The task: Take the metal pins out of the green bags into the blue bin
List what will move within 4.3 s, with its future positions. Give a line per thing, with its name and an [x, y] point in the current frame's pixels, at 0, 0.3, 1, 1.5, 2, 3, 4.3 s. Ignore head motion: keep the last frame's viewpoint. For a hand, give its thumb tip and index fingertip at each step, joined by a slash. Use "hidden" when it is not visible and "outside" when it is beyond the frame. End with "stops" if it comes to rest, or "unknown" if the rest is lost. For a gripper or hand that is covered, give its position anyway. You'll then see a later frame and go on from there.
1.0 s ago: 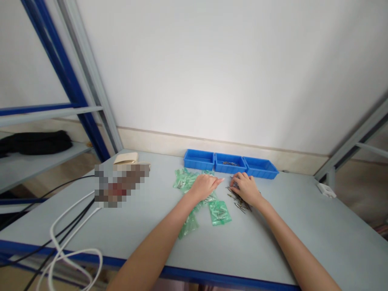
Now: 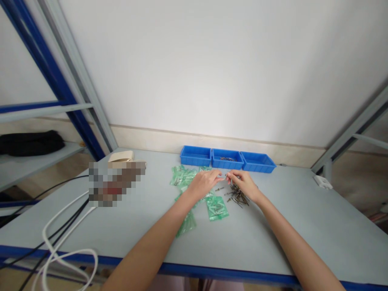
metal pin: hidden hidden hidden hidden hidden [228, 190] [227, 180]
left hand: [221, 178]/[218, 177] [221, 178]/[217, 181] [222, 180]/[218, 180] [222, 179]/[219, 179] [220, 175]/[213, 182] [217, 176]/[211, 184] [225, 183]/[221, 181]
right hand: [227, 174]/[227, 183] [226, 178]/[225, 179] [228, 174]/[229, 184] [228, 175]/[230, 186] [228, 167]/[233, 180] [229, 192]/[229, 192] [230, 177]/[232, 184]

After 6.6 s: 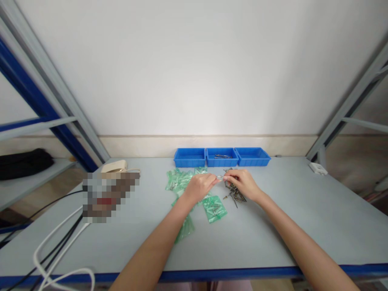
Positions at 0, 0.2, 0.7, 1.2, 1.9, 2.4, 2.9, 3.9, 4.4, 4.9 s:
metal pin: [221, 179] [221, 152] hidden hidden hidden hidden hidden hidden hidden hidden
left hand: [219, 182]/[213, 184] [219, 181]/[212, 186] [219, 181]/[212, 186] [219, 182]/[217, 177] [217, 181]/[215, 181] [218, 180]/[214, 181] [218, 179]/[212, 181] [217, 180]/[214, 182] [220, 182]/[215, 179] [214, 177]/[208, 183]
right hand: [224, 175]/[226, 183] [224, 153]/[225, 162] [229, 187]/[224, 186] [223, 177]/[222, 178] [223, 183]/[223, 180] [223, 179]/[224, 180] [223, 179]/[223, 181] [225, 176]/[231, 189] [225, 175]/[228, 184] [220, 153]/[231, 165]

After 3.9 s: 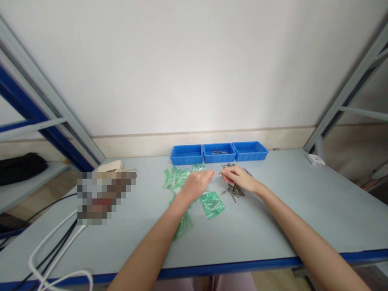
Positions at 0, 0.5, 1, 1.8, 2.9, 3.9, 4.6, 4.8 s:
left hand: [213, 175]/[211, 177] [216, 177]/[212, 175] [211, 173]/[205, 179] [218, 182]/[214, 175] [216, 178]/[211, 179] [214, 177]/[212, 178] [207, 168]/[204, 179] [206, 168]/[203, 179]
right hand: [221, 171]/[228, 184] [221, 170]/[225, 179] [217, 148]/[227, 160] [221, 180]/[221, 182] [220, 176]/[222, 181] [222, 172]/[225, 184] [223, 135]/[219, 150] [222, 153]/[225, 161]

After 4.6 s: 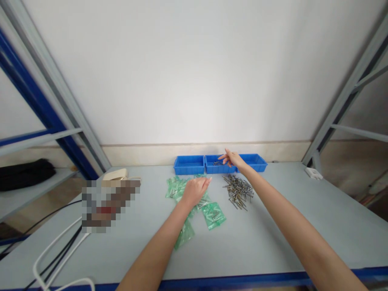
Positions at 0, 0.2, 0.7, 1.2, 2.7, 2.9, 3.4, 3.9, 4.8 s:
left hand: [211, 179]/[207, 190] [210, 179]/[207, 190] [212, 181]/[208, 189] [213, 183]/[213, 183] [212, 181]/[211, 189] [212, 182]/[212, 188] [213, 182]/[212, 189] [213, 182]/[211, 191] [213, 181]/[209, 194]
right hand: [226, 148]/[222, 162] [225, 165]/[228, 173] [225, 180]/[224, 181] [217, 176]/[219, 179] [220, 178]/[226, 187] [220, 177]/[228, 190] [220, 177]/[227, 189] [219, 178]/[221, 186] [230, 189]/[231, 189]

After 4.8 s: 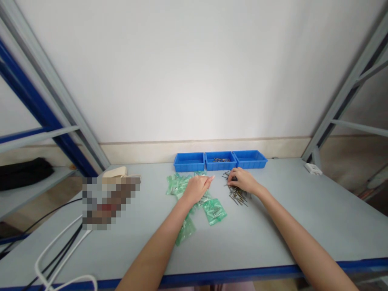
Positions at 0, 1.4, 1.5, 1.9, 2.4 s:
metal pin: [227, 184] [219, 178] stops
left hand: [213, 177]/[208, 190] [214, 180]/[213, 183] stops
right hand: [229, 184]/[231, 185] [221, 178]/[222, 185] [221, 178]/[221, 183] [222, 176]/[224, 184] [221, 177]/[226, 189]

